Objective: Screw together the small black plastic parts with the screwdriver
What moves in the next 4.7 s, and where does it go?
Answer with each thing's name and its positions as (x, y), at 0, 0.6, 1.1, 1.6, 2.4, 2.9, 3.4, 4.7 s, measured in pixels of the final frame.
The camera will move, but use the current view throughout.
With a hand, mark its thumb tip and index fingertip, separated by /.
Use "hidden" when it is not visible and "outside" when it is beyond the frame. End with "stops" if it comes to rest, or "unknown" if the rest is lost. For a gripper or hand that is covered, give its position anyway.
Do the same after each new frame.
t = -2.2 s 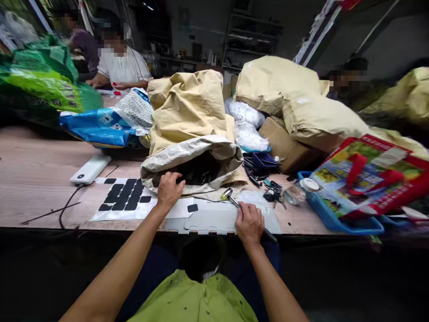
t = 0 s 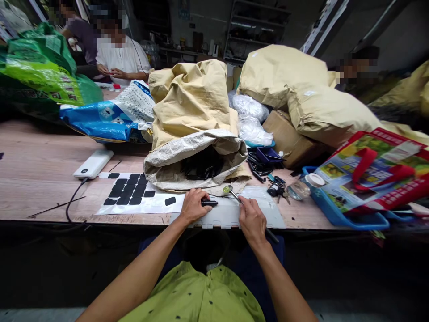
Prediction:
small yellow-headed mallet: (239, 202) (241, 200) (240, 200) (241, 200) (245, 205) (242, 219) (223, 216) (246, 204)
slim black plastic part: (208, 203) (209, 203) (216, 217) hidden hidden hidden hidden hidden
slim black plastic part: hidden hidden hidden hidden (194, 183) (208, 200) (205, 201) (210, 201)
left hand: (210, 207)/(209, 201) (210, 208)/(210, 201) (219, 222)/(221, 218) (208, 252)/(208, 245) (191, 187)/(191, 185) (209, 203)/(210, 199) stops
right hand: (244, 205)/(239, 196) (243, 202)/(240, 194) (242, 202)/(240, 194) (243, 202)/(240, 194) (249, 210)/(249, 205) (245, 227)/(242, 222) (227, 225)/(221, 209) (252, 212)/(248, 201)

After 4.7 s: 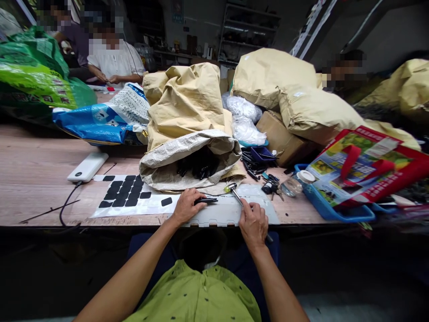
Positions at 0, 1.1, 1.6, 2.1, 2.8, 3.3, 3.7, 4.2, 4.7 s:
small yellow-headed mallet: (241, 202) (241, 202) (241, 203) (237, 207) (221, 212) (236, 205) stops
slim black plastic part: hidden hidden hidden (207, 199) (203, 199) (205, 201) (205, 200) (220, 239) hidden
left hand: (205, 202)/(207, 197) (187, 173)/(188, 174) (182, 175)/(180, 172) (205, 202)/(205, 198) (205, 203)/(206, 198) (204, 203)/(205, 198) (205, 204)/(206, 198) (217, 240)/(220, 237) unknown
right hand: (246, 209)/(242, 199) (246, 209)/(243, 199) (245, 209)/(243, 199) (239, 211)/(236, 204) (226, 220)/(219, 207) (240, 210)/(235, 199) stops

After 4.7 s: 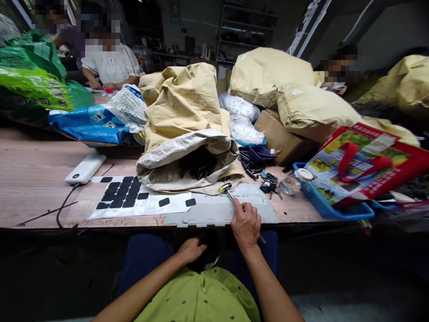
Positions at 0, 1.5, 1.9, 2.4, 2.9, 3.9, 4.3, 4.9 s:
small yellow-headed mallet: (235, 202) (221, 211) (216, 215) (226, 210) (237, 202) stops
slim black plastic part: hidden (201, 199) (199, 199) (202, 199) (202, 200) (213, 219) hidden hidden
right hand: (239, 210)/(235, 198) (225, 215)/(221, 206) (221, 219)/(215, 209) (230, 214)/(226, 204) (241, 206)/(237, 198) stops

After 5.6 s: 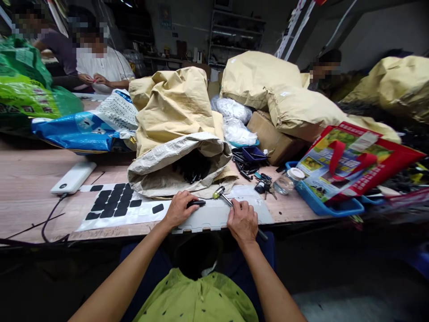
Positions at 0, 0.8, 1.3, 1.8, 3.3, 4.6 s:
small yellow-headed mallet: (231, 205) (212, 214) (213, 215) (232, 201) (232, 202) (219, 208)
left hand: (198, 204)/(199, 199) (198, 206)/(197, 201) (197, 207)/(198, 201) (196, 208)/(197, 201) (206, 199)/(204, 202) (197, 207)/(199, 202)
right hand: (233, 209)/(233, 200) (216, 219)/(210, 206) (219, 220)/(212, 208) (235, 204)/(232, 197) (233, 204)/(233, 198) (221, 208)/(216, 200)

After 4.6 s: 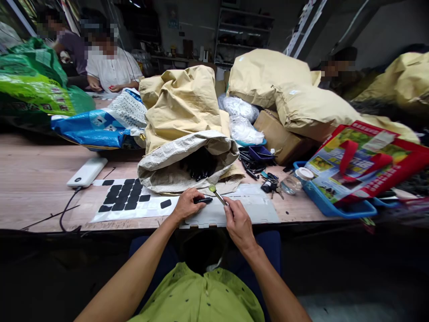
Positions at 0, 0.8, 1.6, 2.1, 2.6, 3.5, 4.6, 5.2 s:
small yellow-headed mallet: (226, 205) (223, 209) (237, 198) (237, 197) (237, 197) (237, 198) (227, 207) (218, 211)
slim black plastic part: (202, 200) (202, 200) (203, 201) (224, 248) hidden hidden hidden hidden
slim black plastic part: hidden hidden hidden hidden hidden (204, 173) (202, 200) (200, 200)
left hand: (204, 203)/(205, 199) (203, 203)/(205, 199) (202, 205)/(205, 199) (223, 253)/(226, 249) (213, 254)/(212, 254) (204, 177)/(201, 177) (205, 203)/(205, 198) (204, 203)/(206, 198)
right hand: (229, 205)/(223, 197) (227, 213)/(221, 201) (237, 199)/(236, 192) (237, 199)/(237, 193) (237, 199)/(237, 193) (238, 199)/(237, 194) (230, 208)/(225, 202) (222, 214)/(216, 204)

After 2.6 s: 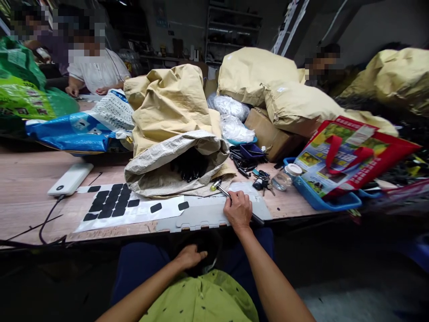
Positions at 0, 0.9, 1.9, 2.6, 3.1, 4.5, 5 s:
small yellow-headed mallet: (229, 197) (229, 197) (218, 208) (209, 212) (218, 208) (231, 194) (231, 195)
slim black plastic part: hidden (194, 174) (194, 202) (191, 201) (193, 201) (211, 256) hidden
left hand: (207, 255)/(206, 255) (195, 178)/(192, 178) (196, 205)/(197, 199) (196, 204)/(198, 199) (196, 205)/(197, 199) (214, 263)/(214, 256) (214, 264)/(214, 259)
right hand: (229, 198)/(228, 193) (230, 198)/(228, 193) (221, 208)/(216, 202) (213, 215)/(207, 205) (220, 209)/(216, 200) (226, 192)/(225, 188) (226, 192)/(225, 188)

